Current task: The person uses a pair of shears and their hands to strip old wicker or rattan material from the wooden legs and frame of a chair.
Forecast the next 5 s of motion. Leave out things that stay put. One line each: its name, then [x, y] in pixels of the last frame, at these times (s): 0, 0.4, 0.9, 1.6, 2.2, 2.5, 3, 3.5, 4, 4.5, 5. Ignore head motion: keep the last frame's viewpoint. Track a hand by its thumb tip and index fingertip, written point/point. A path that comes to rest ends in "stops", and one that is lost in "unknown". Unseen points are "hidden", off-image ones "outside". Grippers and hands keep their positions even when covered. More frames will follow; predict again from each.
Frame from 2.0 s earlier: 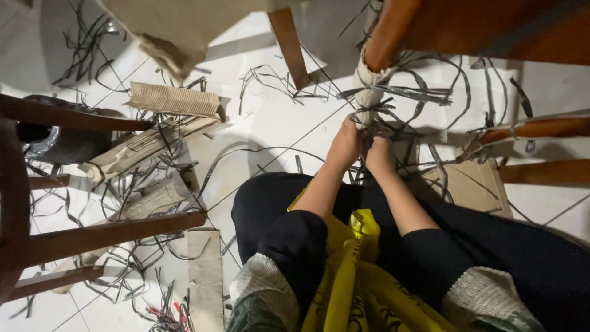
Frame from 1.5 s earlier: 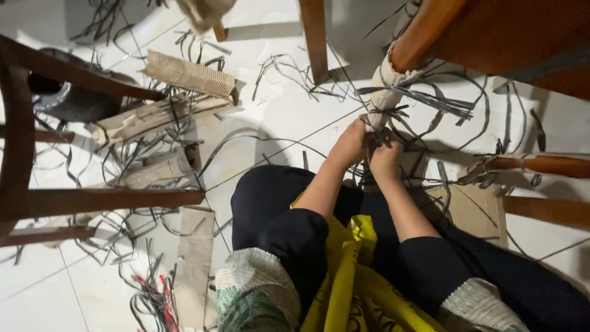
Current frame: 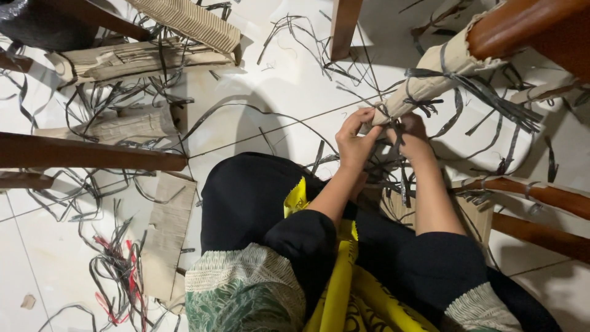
left hand: [380, 123]/[373, 115] [371, 127]/[374, 113] [347, 114]/[354, 110] [379, 131]/[375, 135] [379, 137]/[376, 131] [378, 135]/[377, 132] [370, 134]/[370, 133] [366, 141]/[365, 141] [368, 139]/[366, 141] [360, 128]/[360, 122] [353, 114]/[353, 105]
right hand: [385, 118]/[387, 120] [354, 124]/[369, 109] [361, 120]/[381, 104] [384, 141]/[384, 140] [368, 152]/[367, 151] [375, 140]/[378, 137] [374, 145]/[376, 139] [370, 130]/[371, 139] [380, 135]/[372, 140] [374, 147]/[371, 148] [362, 155]/[364, 160]

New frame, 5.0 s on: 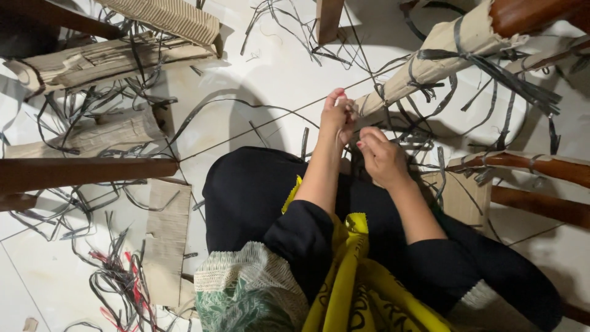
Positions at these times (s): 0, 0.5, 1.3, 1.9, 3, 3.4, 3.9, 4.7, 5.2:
left hand: [345, 98]/[345, 89] [342, 91]/[343, 92] [362, 107]/[360, 107] [370, 117]/[365, 111] [365, 112]/[362, 115] [364, 115]/[363, 117] [363, 115]/[362, 110] [363, 101]/[361, 106] [362, 95]/[361, 99]
right hand: [359, 141]/[361, 146] [381, 129]/[387, 132] [381, 127]/[381, 136] [371, 134]/[367, 132] [369, 116]/[371, 114] [367, 111]/[375, 115] [372, 116]/[380, 115] [370, 128]/[367, 124] [389, 141]/[388, 139]

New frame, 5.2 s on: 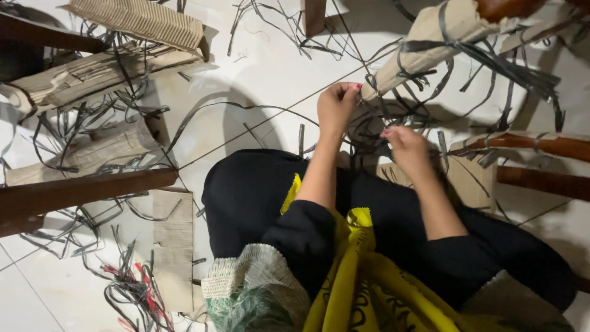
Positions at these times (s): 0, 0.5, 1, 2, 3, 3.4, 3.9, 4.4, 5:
wooden chair with cardboard-wrapped legs: [507, 11] [507, 11] [507, 11] [507, 11] [507, 11] [507, 11] outside outside outside
left hand: [356, 86]/[356, 90] [354, 137]/[347, 130] [368, 139]/[369, 133] [410, 176]/[411, 167] [390, 193]/[389, 192] [391, 112]/[371, 72] [406, 54]/[404, 21] [422, 18]/outside [433, 35]/[440, 15]
right hand: [388, 131]/[387, 129] [381, 146]/[381, 139] [372, 134]/[378, 133] [452, 193]/[438, 193] [470, 219]/[466, 225] [520, 147]/[548, 151] [515, 118]/[529, 123] [538, 100]/[562, 100] [535, 99]/[549, 101]

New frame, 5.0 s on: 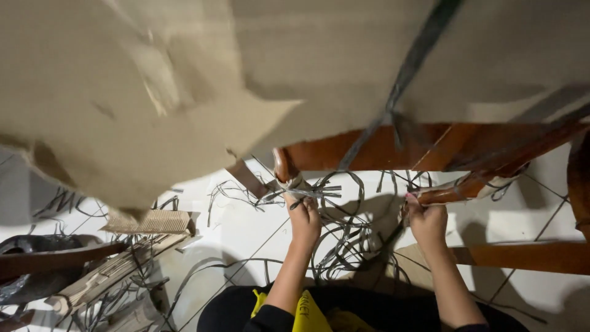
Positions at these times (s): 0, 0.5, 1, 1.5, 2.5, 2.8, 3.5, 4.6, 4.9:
wooden chair with cardboard-wrapped legs: [387, 115] [398, 114] [411, 94] [409, 71] outside outside [397, 29] [407, 38] [418, 49]
left hand: [303, 196]/[304, 185] [312, 192]/[312, 176] [338, 179]/[342, 171] [345, 150]/[338, 145] [344, 94]/[340, 94] [332, 71]/[333, 76] [306, 79]/[311, 78] [334, 134]/[321, 128] [372, 180]/[379, 173]
right hand: [409, 200]/[419, 198] [411, 176]/[428, 169] [377, 209]/[385, 198] [336, 158]/[342, 156] [337, 88]/[344, 75] [325, 77]/[334, 68] [293, 50]/[305, 42] [406, 137]/[414, 136] [415, 137]/[420, 141]

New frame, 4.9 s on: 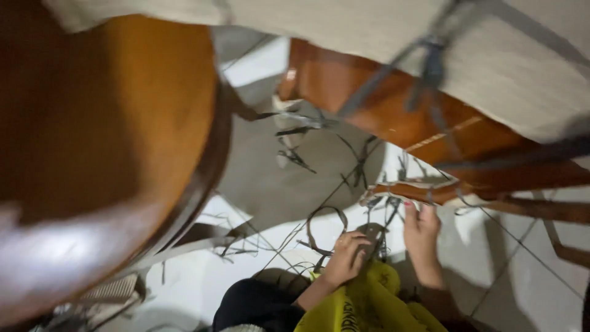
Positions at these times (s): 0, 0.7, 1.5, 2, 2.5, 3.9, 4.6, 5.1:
wooden chair with cardboard-wrapped legs: [424, 106] [400, 76] [386, 42] [352, 106] stops
tangled bunch of black plastic twine: hidden hidden hidden [338, 224] [311, 251] [319, 277] [305, 287] [324, 286]
left hand: [362, 251]/[369, 243] [343, 242]/[355, 228] [331, 227]/[330, 205] [326, 226]/[335, 210] [303, 249]/[314, 245] [339, 300]/[349, 286] [320, 310]/[315, 309] [338, 298]/[349, 287]
right hand: [411, 205]/[414, 210] [398, 178]/[398, 182] [384, 144]/[386, 145] [339, 233]/[337, 229] outside/[302, 331] [340, 305]/[347, 304] [350, 277]/[354, 261] [340, 301]/[342, 293]

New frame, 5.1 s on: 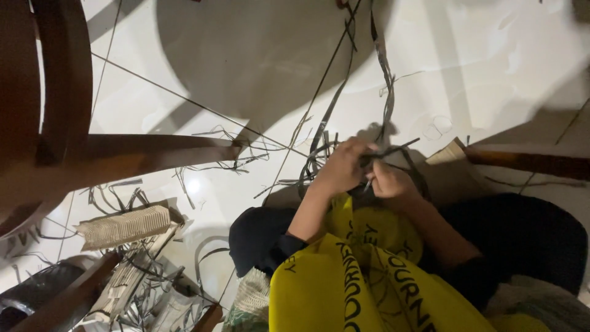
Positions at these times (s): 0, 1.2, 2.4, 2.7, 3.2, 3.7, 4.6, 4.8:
wooden chair with bare legs and torn cardboard cover: [539, 163] outside outside [583, 79] [568, 82] [422, 140] stops
small metal shears: hidden [512, 168] [420, 152] [405, 173] [404, 177] hidden hidden [254, 270]
tangled bunch of black plastic twine: [346, 164] [331, 162] [336, 155] [332, 160] [338, 160] stops
strand of black plastic twine: hidden hidden hidden hidden [384, 191] [404, 250] [271, 289] [233, 294]
left hand: [358, 170]/[371, 154] [368, 178]/[364, 155] [374, 172]/[369, 165] [363, 181]/[362, 173] [383, 218]/[384, 212] [401, 257]/[403, 250] [219, 319]/[221, 308] [205, 303]/[204, 295]
right hand: [371, 176]/[372, 167] [499, 157]/[515, 151] [408, 151]/[422, 152] [395, 170]/[405, 173] [400, 180]/[411, 180] [402, 234]/[399, 228] [303, 251]/[322, 262] [241, 263]/[256, 277]

